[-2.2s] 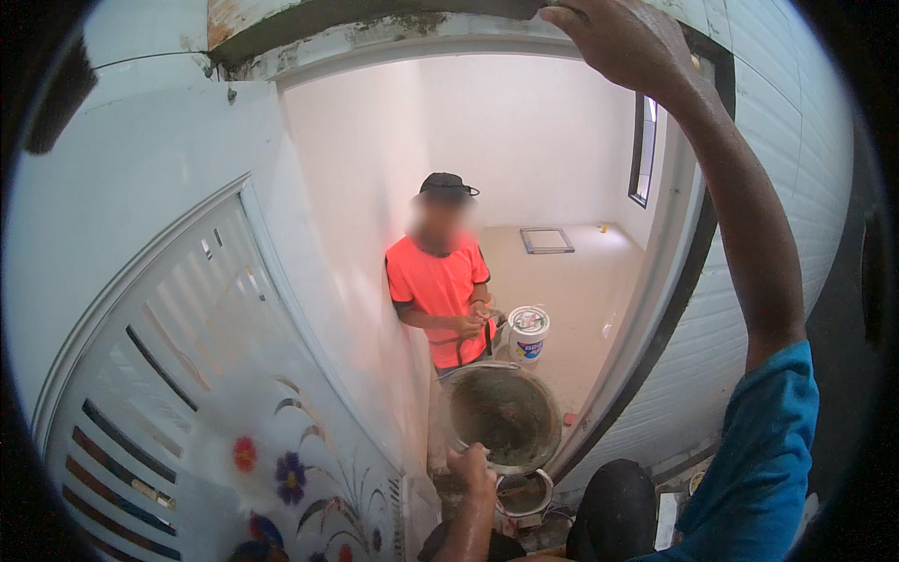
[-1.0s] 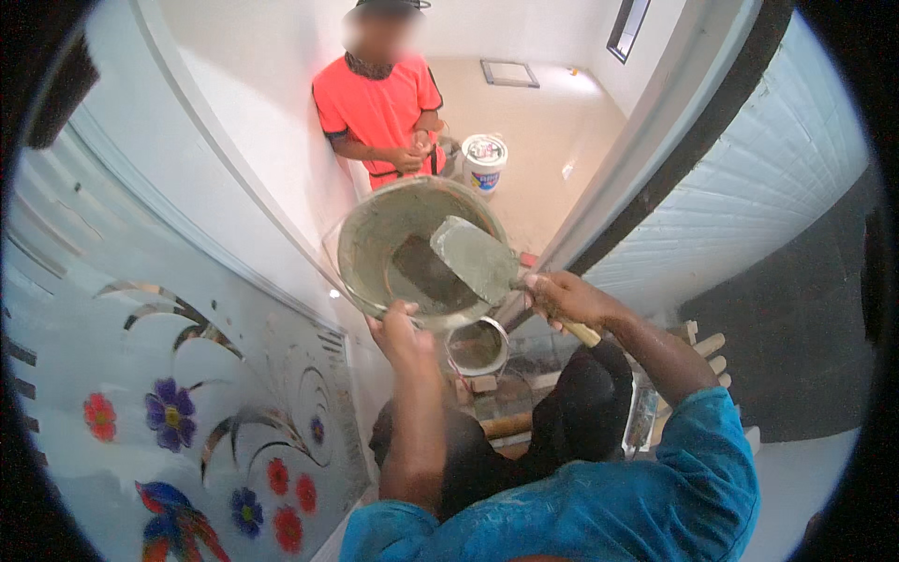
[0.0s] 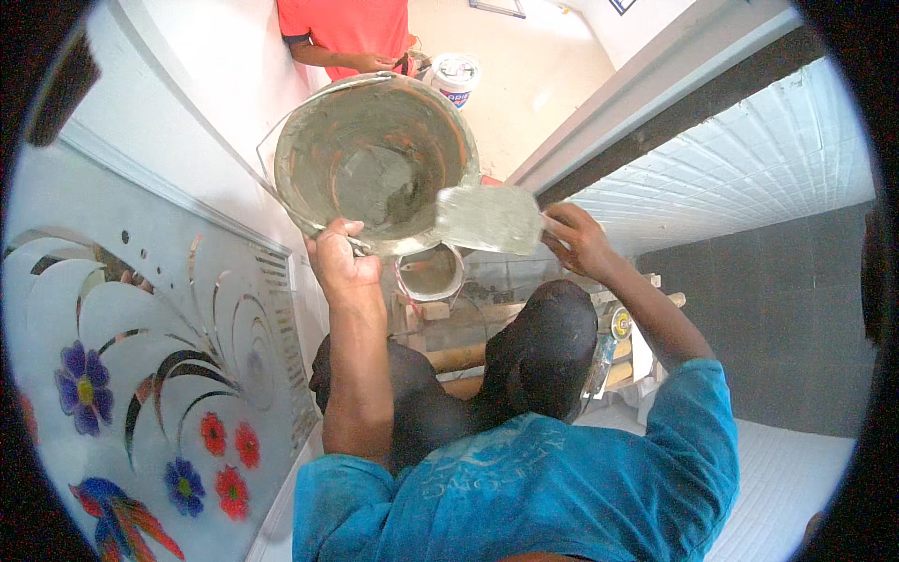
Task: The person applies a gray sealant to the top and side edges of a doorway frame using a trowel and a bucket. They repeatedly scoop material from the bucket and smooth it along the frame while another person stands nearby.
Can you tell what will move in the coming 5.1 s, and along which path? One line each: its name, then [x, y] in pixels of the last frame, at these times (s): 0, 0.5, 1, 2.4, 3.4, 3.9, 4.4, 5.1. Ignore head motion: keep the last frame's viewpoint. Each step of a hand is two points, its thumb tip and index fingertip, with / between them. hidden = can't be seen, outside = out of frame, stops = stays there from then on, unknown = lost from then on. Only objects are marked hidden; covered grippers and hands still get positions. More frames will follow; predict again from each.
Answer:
mortar-coated bucket: [377, 164] [368, 135] [384, 141] [399, 178] [396, 210] [393, 216] [400, 215] [390, 208]
wooden-handled trowel: [503, 222] [476, 261] [526, 133] hidden hidden hidden hidden hidden
left hand: [352, 224]/[325, 200] [380, 234]/[324, 206] [382, 239]/[324, 217] [381, 232]/[337, 209] [374, 262]/[335, 234] [373, 268]/[334, 236] [379, 265]/[342, 235] [372, 258]/[330, 226]
right hand: [543, 239]/[537, 223] [525, 300]/[527, 282] [567, 174]/[572, 152] unknown

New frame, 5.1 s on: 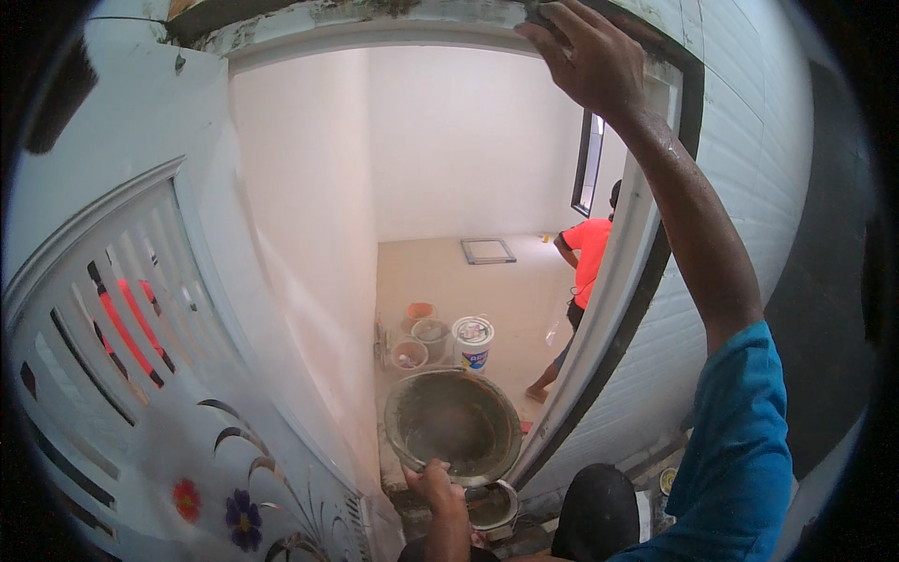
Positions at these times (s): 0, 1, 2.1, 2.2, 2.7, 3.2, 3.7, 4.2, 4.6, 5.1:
mortar-coated bucket: [452, 426] [461, 428] [450, 430] [450, 430] [458, 433] [471, 436] [478, 434] [472, 435] [475, 433] [480, 437]
wooden-handled trowel: [534, 11] hidden [506, 401] [501, 405] [512, 367] [512, 359] [524, 355] [500, 372] [495, 377] [494, 379]
left hand: [443, 463]/[402, 445] [453, 467]/[422, 453] [438, 464]/[402, 451] [438, 466]/[410, 451] [441, 464]/[415, 443] [443, 466]/[420, 444] [448, 458]/[423, 439] [434, 463]/[415, 443] [445, 457]/[423, 434] [452, 456]/[431, 433]
right hand: [530, 20]/[545, 26] outside [544, 426]/[546, 423] [537, 431]/[538, 423] [526, 421]/[525, 407] [528, 414]/[531, 395] [535, 408]/[541, 392] [525, 419]/[529, 402] [520, 423]/[520, 401] [515, 425]/[516, 400]

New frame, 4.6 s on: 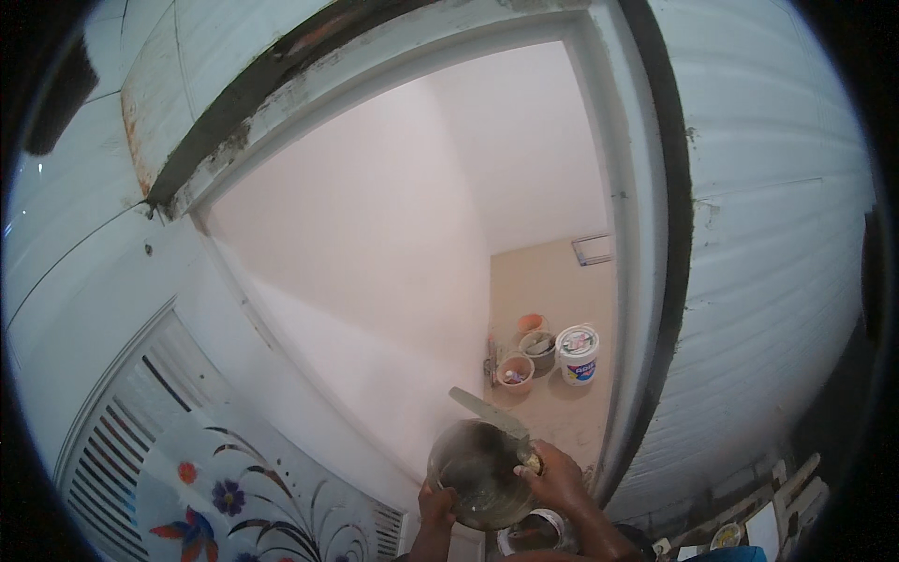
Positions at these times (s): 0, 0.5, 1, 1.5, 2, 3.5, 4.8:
mortar-coated bucket: [482, 472] [481, 477] [480, 476] [478, 478] [479, 482] [484, 483] [492, 500]
wooden-handled trowel: [500, 421] [495, 424] [499, 437] [526, 415] [495, 435] [432, 307] [496, 433]
left hand: [455, 489]/[444, 465] [457, 490]/[446, 466] [458, 491]/[446, 469] [458, 497]/[448, 473] [461, 500]/[451, 479] [460, 503]/[445, 479] [472, 507]/[471, 489]
right hand: [516, 471]/[530, 446] [507, 473]/[522, 446] [509, 475]/[524, 452] [504, 469]/[515, 456] [496, 476]/[503, 452] [414, 424]/[421, 391] [486, 482]/[494, 471]

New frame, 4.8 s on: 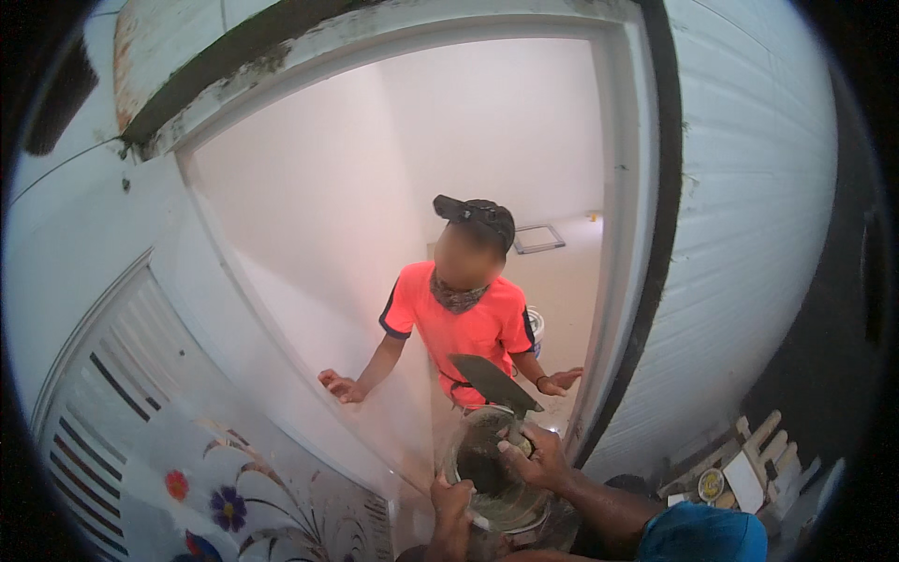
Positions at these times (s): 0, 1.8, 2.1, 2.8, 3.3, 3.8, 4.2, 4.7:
mortar-coated bucket: [494, 468] [546, 512] [547, 507] [495, 512] [515, 510] [536, 507] [553, 484] [545, 486]
wooden-handled trowel: [501, 393] hidden hidden hidden hidden hidden [804, 115] [815, 124]
left hand: [467, 482]/[461, 464] [513, 506]/[520, 478] [512, 499]/[520, 474] [493, 491]/[492, 470] [498, 492]/[501, 463] [501, 505]/[504, 474] [518, 478]/[526, 447] [509, 478]/[522, 449]
right hand: [501, 444]/[504, 432] outside outside [705, 22]/[693, 22] [667, 148]/[650, 148] [741, 10]/[719, 17] [725, 10]/[714, 15] [739, 13]/[729, 18]

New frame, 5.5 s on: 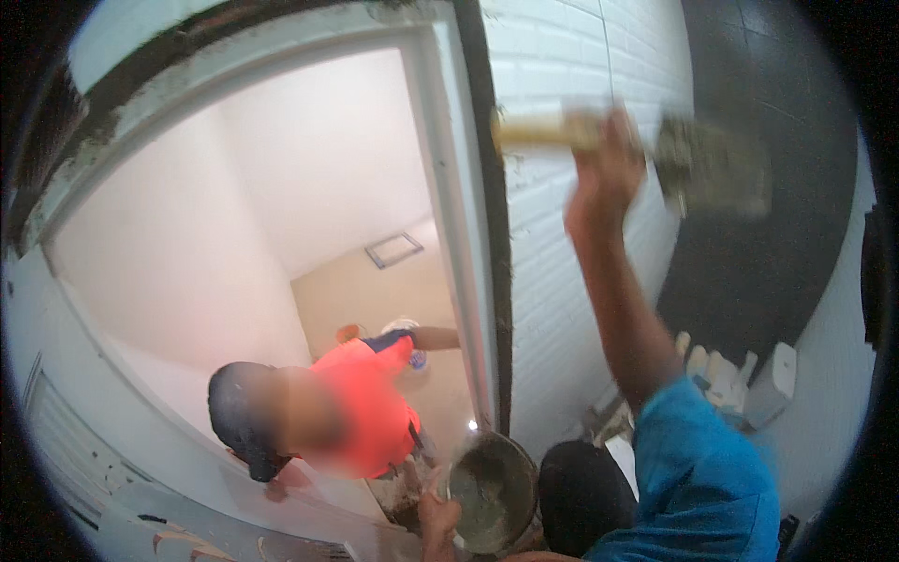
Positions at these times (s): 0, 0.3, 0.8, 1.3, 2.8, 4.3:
mortar-coated bucket: [490, 492] [489, 478] [485, 481] [491, 474] [501, 471] [450, 430]
wooden-handled trowel: [674, 157] [632, 344] [627, 358] [631, 363] [627, 349] [504, 429]
left hand: [456, 500]/[443, 471] [452, 488]/[440, 460] [449, 493]/[440, 465] [462, 491]/[449, 465] [474, 486]/[460, 460] [451, 473]/[420, 458]
right hand: [591, 116]/[590, 99] [585, 306]/[566, 303] [577, 319]/[563, 320] [579, 328]/[567, 327] [586, 320]/[570, 316] [512, 429]/[526, 437]

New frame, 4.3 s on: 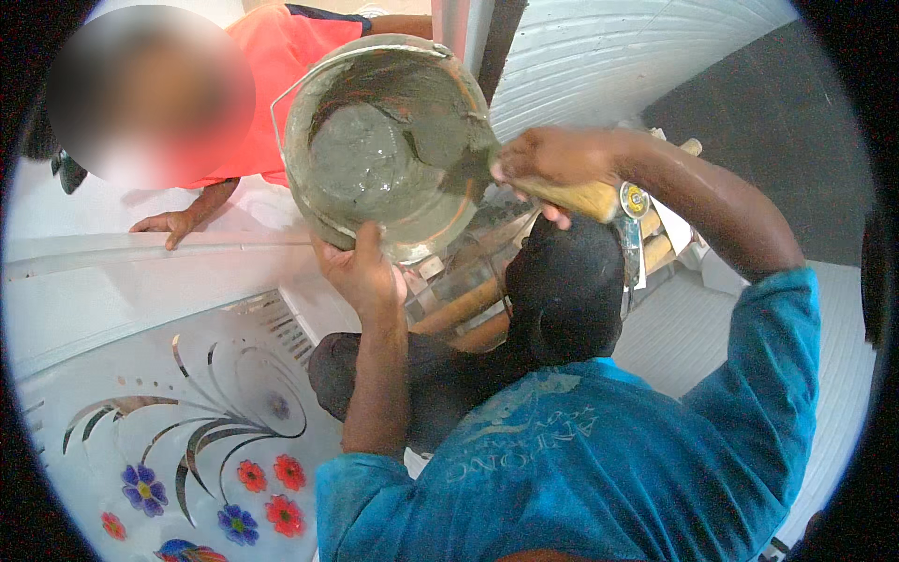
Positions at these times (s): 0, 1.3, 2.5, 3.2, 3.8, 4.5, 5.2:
mortar-coated bucket: [388, 149] [320, 145] [248, 190] [242, 176] [308, 171] [303, 180] [319, 170]
wooden-handled trowel: [478, 166] [418, 194] [475, 215] [378, 100] hidden hidden hidden
left hand: [378, 224]/[335, 195] [327, 230]/[271, 217] [270, 252]/[227, 252] [295, 261]/[248, 277] [327, 236]/[279, 239] [312, 242]/[270, 238] [326, 236]/[289, 227]
right hand: [491, 171]/[509, 190] [501, 224]/[483, 193] [521, 235]/[542, 275] [455, 139]/[457, 116] unknown

